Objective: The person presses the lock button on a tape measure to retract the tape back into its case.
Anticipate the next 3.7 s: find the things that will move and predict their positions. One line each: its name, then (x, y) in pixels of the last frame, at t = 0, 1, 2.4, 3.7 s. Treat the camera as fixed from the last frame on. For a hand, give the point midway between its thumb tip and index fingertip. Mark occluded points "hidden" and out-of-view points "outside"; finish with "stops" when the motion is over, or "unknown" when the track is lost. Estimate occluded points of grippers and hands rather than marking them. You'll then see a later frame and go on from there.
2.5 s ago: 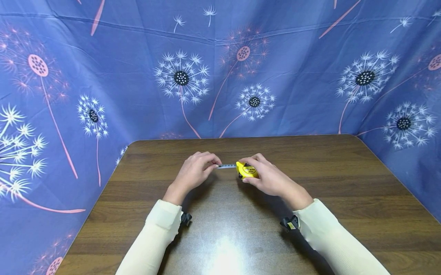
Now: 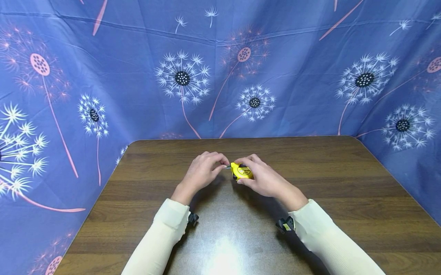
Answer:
yellow tape measure: (241, 172) (240, 173) (246, 172) (273, 185)
left hand: (231, 167) (231, 167) (230, 166) (218, 161)
right hand: (240, 173) (239, 174) (245, 173) (273, 186)

